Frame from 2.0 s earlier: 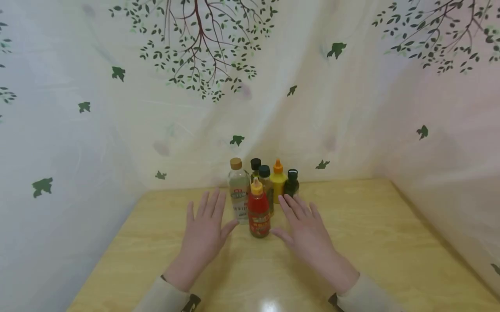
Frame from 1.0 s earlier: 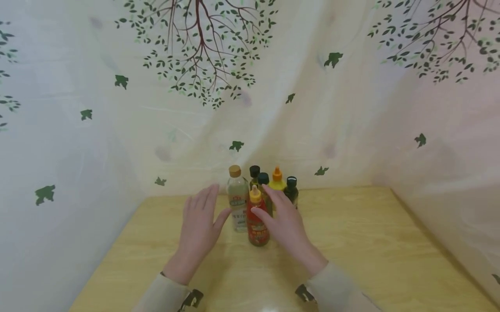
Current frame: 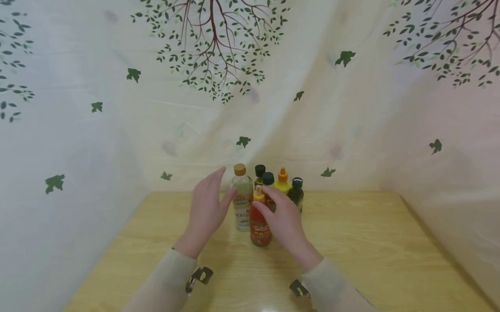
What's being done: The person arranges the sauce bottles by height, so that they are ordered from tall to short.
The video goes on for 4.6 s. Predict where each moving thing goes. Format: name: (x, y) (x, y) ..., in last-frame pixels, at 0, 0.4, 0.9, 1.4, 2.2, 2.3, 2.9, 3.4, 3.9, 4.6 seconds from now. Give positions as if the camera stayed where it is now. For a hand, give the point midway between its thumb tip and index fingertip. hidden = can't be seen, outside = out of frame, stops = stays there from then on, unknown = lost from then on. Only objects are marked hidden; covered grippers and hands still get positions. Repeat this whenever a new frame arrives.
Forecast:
clear vinegar bottle with gold cap: (243, 198) (243, 198) (243, 198) (246, 202) (242, 201) (241, 200) (221, 198) (206, 198) (199, 198) (194, 198)
left hand: (231, 177) (238, 171) (245, 170) (246, 172) (241, 170) (239, 168) (216, 166) (199, 166) (191, 165) (186, 167)

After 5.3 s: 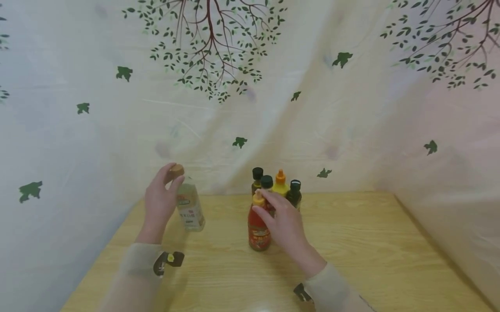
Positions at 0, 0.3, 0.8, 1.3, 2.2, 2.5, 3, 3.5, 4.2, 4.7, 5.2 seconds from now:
red ketchup squeeze bottle: (259, 224) (259, 224) (259, 224) (256, 225) (228, 198) (223, 197) (218, 200) (213, 207) (211, 208) (211, 208) (209, 203)
right hand: (257, 199) (257, 199) (257, 200) (253, 197) (220, 168) (217, 168) (212, 173) (206, 181) (202, 182) (203, 182) (209, 175)

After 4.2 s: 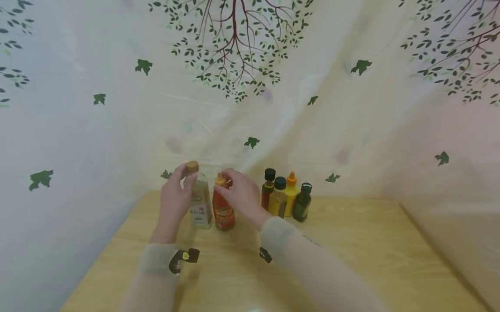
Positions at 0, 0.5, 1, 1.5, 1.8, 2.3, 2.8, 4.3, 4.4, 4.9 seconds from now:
golden oil bottle with green cap: (277, 202) (277, 202) (277, 202) (277, 202) (277, 202) (277, 202) (277, 202) (274, 206) (274, 205) (262, 201)
right hand: (217, 180) (217, 180) (224, 173) (232, 164) (246, 161) (267, 162) (275, 172) (278, 186) (276, 185) (264, 180)

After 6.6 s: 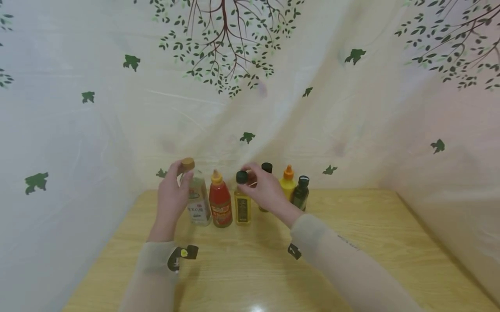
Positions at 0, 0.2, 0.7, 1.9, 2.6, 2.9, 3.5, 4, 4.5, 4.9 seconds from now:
slim dark bottle with red label and black cap: (266, 171) (266, 171) (266, 171) (266, 171) (266, 190) (266, 192) (266, 200) (265, 206) stops
right hand: (240, 180) (239, 181) (244, 176) (264, 168) (265, 170) (265, 170) (265, 178) (264, 186) stops

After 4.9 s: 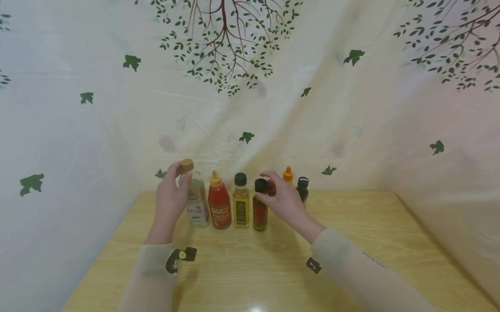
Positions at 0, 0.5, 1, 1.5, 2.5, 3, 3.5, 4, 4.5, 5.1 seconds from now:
yellow mustard bottle with orange cap: (288, 178) (288, 178) (288, 178) (288, 178) (281, 190) (275, 187) (267, 185) (268, 194) (275, 202) (280, 208)
right hand: (258, 185) (269, 177) (285, 166) (287, 169) (285, 172) (282, 170) (280, 170) (282, 178) (284, 182) (282, 187)

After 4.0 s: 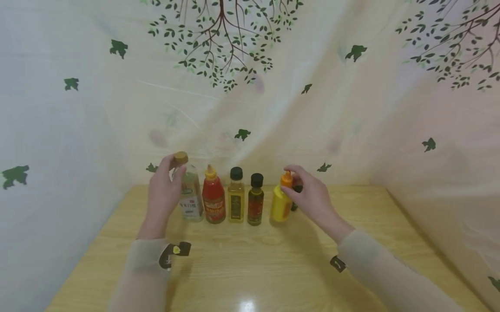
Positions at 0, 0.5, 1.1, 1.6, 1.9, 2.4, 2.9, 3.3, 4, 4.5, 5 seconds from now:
clear vinegar bottle with gold cap: (189, 189) (190, 191) (191, 195) stops
yellow mustard bottle with orange cap: (281, 200) (286, 207) (288, 212) (287, 213) stops
right hand: (284, 178) (285, 183) (283, 187) (283, 190) (282, 191) (283, 191) (284, 191) (288, 191) (310, 180) (305, 175) (301, 176)

